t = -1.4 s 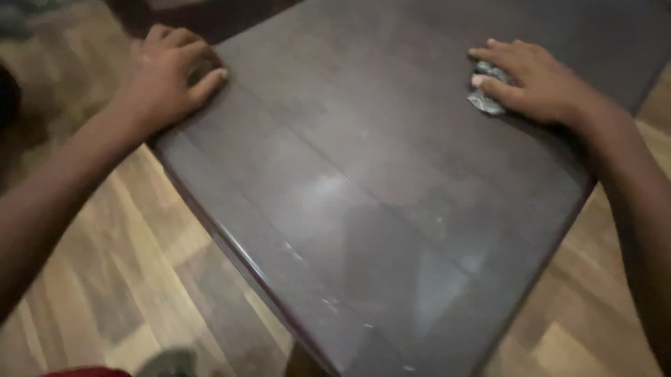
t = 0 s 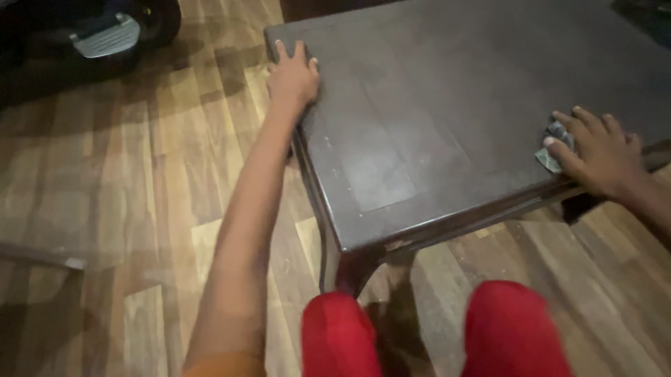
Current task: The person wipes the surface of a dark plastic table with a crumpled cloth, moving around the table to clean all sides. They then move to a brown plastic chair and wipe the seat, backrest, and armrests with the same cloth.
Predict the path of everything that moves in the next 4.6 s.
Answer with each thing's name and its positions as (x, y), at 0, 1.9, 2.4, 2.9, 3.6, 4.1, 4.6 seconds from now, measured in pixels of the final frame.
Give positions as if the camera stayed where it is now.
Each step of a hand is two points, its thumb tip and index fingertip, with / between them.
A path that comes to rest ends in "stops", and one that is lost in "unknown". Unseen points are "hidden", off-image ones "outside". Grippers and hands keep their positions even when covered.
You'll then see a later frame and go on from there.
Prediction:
crumpled dark checked cloth: (559, 145) (641, 34) (383, 181) (605, 57) (420, 84) (394, 89) (517, 66)
left hand: (313, 63)/(298, 43) (333, 67)/(296, 41) (326, 68)/(299, 47) (334, 72)/(321, 61) (319, 76)/(301, 63) (319, 68)/(299, 55) (326, 85)/(315, 72)
right hand: (542, 143)/(557, 108) (610, 30)/(633, 29) (377, 178)/(345, 144) (611, 46)/(632, 43) (422, 89)/(417, 76) (387, 110)/(376, 98) (524, 50)/(524, 38)

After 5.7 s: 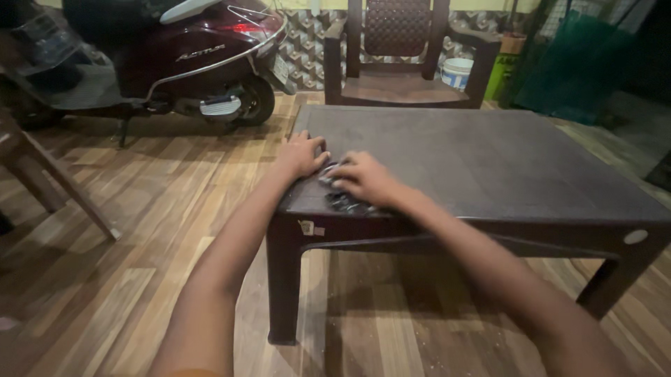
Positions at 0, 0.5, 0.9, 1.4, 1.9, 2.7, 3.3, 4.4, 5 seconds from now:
crumpled dark checked cloth: (344, 193) (551, 167) (434, 162) (401, 170) (558, 178) (420, 213) (420, 209) (433, 89) (593, 88)
dark plastic table: (446, 168) (446, 168) (446, 168) (446, 168) (446, 168) (446, 168) (458, 168) (499, 118) (489, 114)
left hand: (327, 157)/(321, 148) (307, 145)/(298, 148) (309, 147)/(298, 148) (310, 150)/(302, 150) (319, 151)/(309, 150) (402, 207)/(400, 202) (394, 227)/(411, 208) (372, 111)/(412, 64) (380, 99)/(408, 67)
right hand: (341, 185)/(333, 175) (540, 172)/(546, 161) (426, 167)/(425, 159) (415, 171)/(391, 160) (536, 172)/(561, 181) (418, 250)/(406, 217) (417, 241)/(397, 226) (450, 107)/(422, 82) (584, 87)/(593, 67)

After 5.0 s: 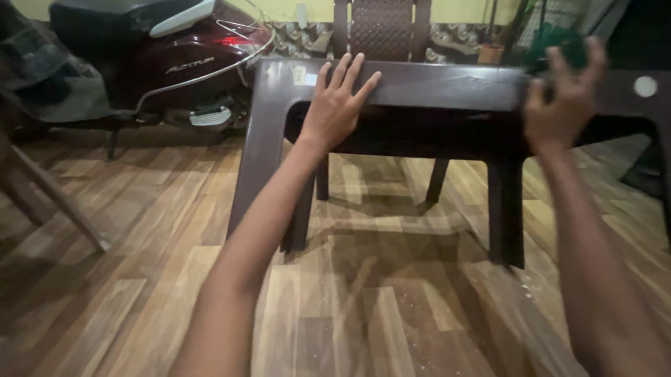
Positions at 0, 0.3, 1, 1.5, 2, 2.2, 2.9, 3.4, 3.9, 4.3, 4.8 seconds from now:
crumpled dark checked cloth: (550, 86) (499, 77) (528, 79) (500, 83) (473, 80) (563, 91) (581, 101) (396, 107) (408, 100) (324, 123) (296, 147)
dark plastic table: (456, 113) (452, 113) (449, 113) (440, 113) (449, 116) (456, 118) (449, 121) (454, 124) (454, 126) (444, 122) (433, 117)
left hand: (352, 101)/(376, 70) (364, 102)/(375, 74) (374, 104)/(376, 86) (372, 102)/(373, 86) (371, 106)/(379, 89) (374, 109)/(383, 91) (372, 109)/(378, 94) (375, 120)/(369, 97) (275, 74)/(256, 80) (265, 79)/(265, 88) (251, 93)/(266, 106)
right hand: (542, 85)/(549, 66) (504, 90)/(500, 78) (537, 85)/(529, 71) (495, 86)/(500, 75) (470, 84)/(479, 63) (558, 84)/(569, 72) (578, 101)/(592, 83) (380, 113)/(387, 89) (383, 102)/(391, 92) (286, 142)/(288, 112) (248, 99)/(247, 64)

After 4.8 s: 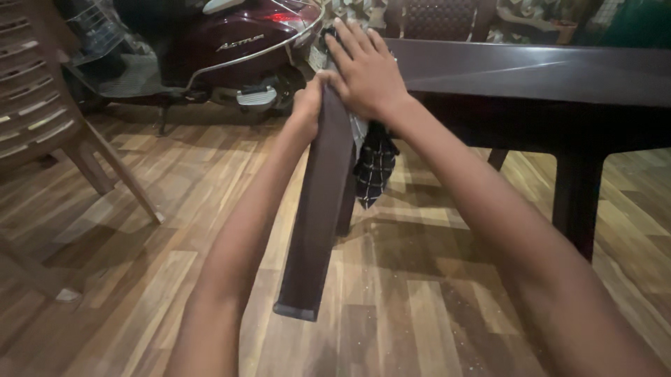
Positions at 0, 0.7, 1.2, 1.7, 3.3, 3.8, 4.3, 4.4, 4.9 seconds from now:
crumpled dark checked cloth: (372, 131) (324, 92) (358, 80) (332, 217) (476, 86) (623, 106) outside outside (562, 84)
dark plastic table: (519, 105) (526, 106) (528, 116) (523, 98) (534, 110) (521, 98) (524, 113) (526, 117) (527, 119)
left hand: (320, 70)/(332, 85) (325, 84)/(337, 96) (333, 97)/(342, 108) (332, 99)/(345, 90) (373, 37)/(361, 42) (485, 63)/(456, 45) (489, 97)/(498, 79) (494, 101)/(500, 83) (502, 110)/(507, 84)
right hand: (328, 75)/(330, 36) (330, 65)/(328, 45) (376, 81)/(362, 42) (330, 220)/(307, 212) (511, 94)/(495, 71) unknown

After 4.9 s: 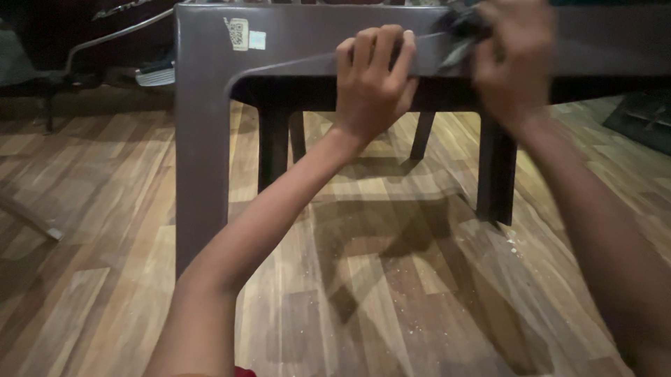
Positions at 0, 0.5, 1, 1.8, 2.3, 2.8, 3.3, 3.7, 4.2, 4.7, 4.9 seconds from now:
crumpled dark checked cloth: (463, 34) (454, 33) (444, 33) (617, 17) (463, 28) outside (650, 7) (587, 10) outside outside outside
dark plastic table: (432, 75) (433, 73) (433, 76) (433, 71) (443, 82) (446, 74) (428, 69) (438, 56) (445, 84) (423, 88) (396, 81)
left hand: (407, 68)/(406, 38) (411, 66)/(407, 36) (404, 69)/(404, 38) (375, 60)/(382, 37) (374, 67)/(380, 44) (361, 66)/(366, 43) (423, 66)/(430, 25) (475, 55)/outside (499, 69)/(509, 28) (520, 94)/(537, 29) (519, 70)/(532, 49)
right hand: (501, 45)/(487, 25) (637, 45)/(635, 28) (474, 54)/(465, 22) (631, 29)/(625, 26) (491, 28)/(474, 9) (607, 1)/outside (642, 25)/outside (598, 27)/(604, 1) outside outside outside

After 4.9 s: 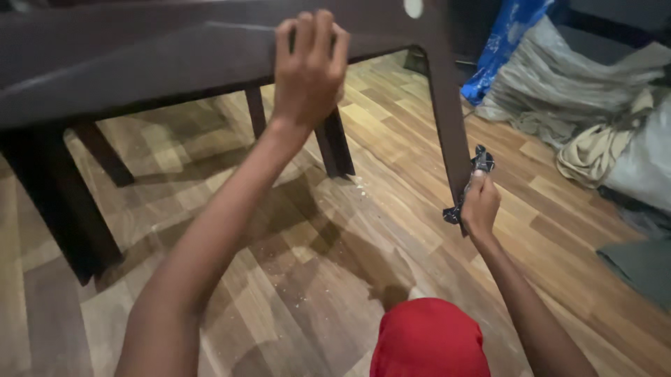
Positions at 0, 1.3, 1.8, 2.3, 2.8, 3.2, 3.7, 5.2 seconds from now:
crumpled dark checked cloth: (472, 183) (326, 57) (317, 61) (307, 103) (115, 214) (224, 152) (103, 233) (267, 159)
dark plastic table: (220, 73) (166, 16) stops
left hand: (324, 54)/(328, 35) (373, 109)/(355, 65) (303, 165)/(343, 128) (146, 216)/(66, 176) (84, 253)/outside (102, 260)/(11, 230) (108, 279)/(53, 220) (70, 311)/(40, 247)
right hand: (480, 170)/(472, 186) (327, 55)/(328, 45) (310, 50)/(310, 32) (311, 128)/(308, 114) (155, 215)/(137, 175) (237, 149)/(232, 145) (129, 257)/(103, 245) (270, 191)/(255, 158)

